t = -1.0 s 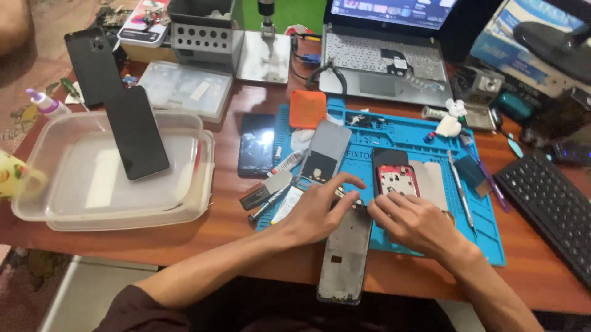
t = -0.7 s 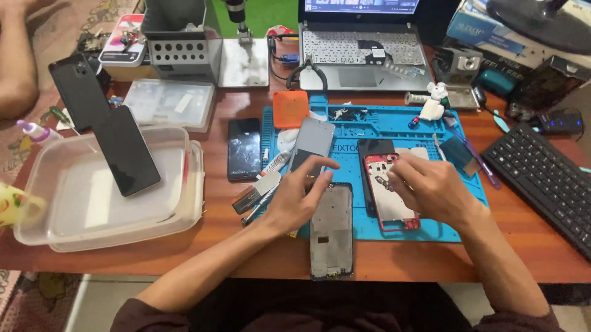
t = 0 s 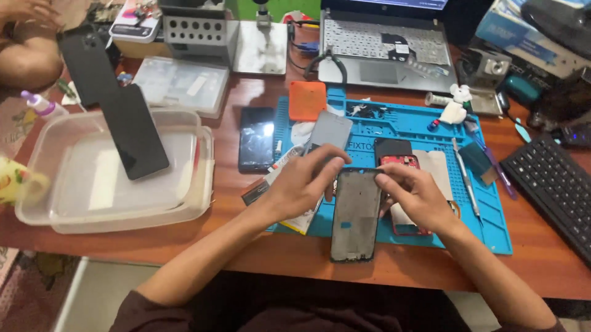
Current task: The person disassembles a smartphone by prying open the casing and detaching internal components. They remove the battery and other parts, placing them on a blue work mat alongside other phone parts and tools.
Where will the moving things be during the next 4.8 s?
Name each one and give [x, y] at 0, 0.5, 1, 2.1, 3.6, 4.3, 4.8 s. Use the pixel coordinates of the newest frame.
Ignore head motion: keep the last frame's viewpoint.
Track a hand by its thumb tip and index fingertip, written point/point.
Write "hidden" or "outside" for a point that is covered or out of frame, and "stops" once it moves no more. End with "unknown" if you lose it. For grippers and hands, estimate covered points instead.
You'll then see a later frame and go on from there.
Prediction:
grey phone midframe with black rim: [356, 215] [375, 233] [377, 228] [397, 225] [406, 184] [394, 192] [393, 192]
left hand: [339, 162]/[351, 160] [357, 194]/[366, 187] [348, 181]/[349, 183] [355, 180]/[360, 182] [359, 182]/[359, 195] [352, 179]/[346, 205] [351, 178]/[342, 207]
right hand: [379, 178]/[368, 173] [377, 180]/[369, 197] [365, 190]/[352, 192] [388, 162]/[384, 189] [389, 233]/[379, 165] [383, 227]/[370, 172] [387, 233]/[370, 173]

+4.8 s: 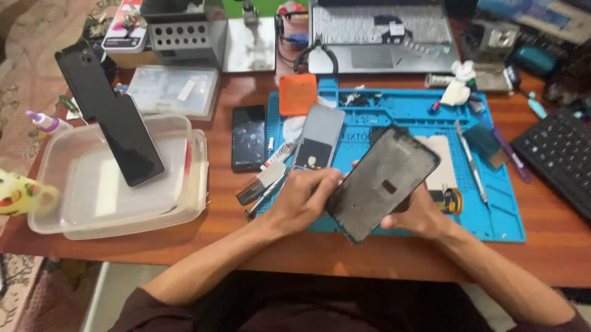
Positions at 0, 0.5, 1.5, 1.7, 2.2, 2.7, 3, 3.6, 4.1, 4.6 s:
grey phone midframe with black rim: [382, 184] [382, 186] [374, 189] [368, 197] [378, 185] [367, 194] [364, 196] [372, 191] stops
left hand: [338, 173]/[331, 202] [346, 176]/[334, 199] [344, 178]/[341, 186] [344, 177]/[334, 194] [343, 178]/[346, 185] [345, 178]/[334, 192] [344, 175]/[336, 197] [344, 179]/[346, 182] [345, 176]/[341, 189] [341, 179]/[347, 179]
right hand: [376, 228]/[360, 166] [368, 233]/[360, 169] [361, 225]/[357, 166] [358, 232]/[357, 174] [372, 219]/[402, 114] [366, 228]/[381, 128] [371, 225]/[384, 131] [367, 228]/[388, 127] [361, 231]/[380, 133] [365, 230]/[385, 129]

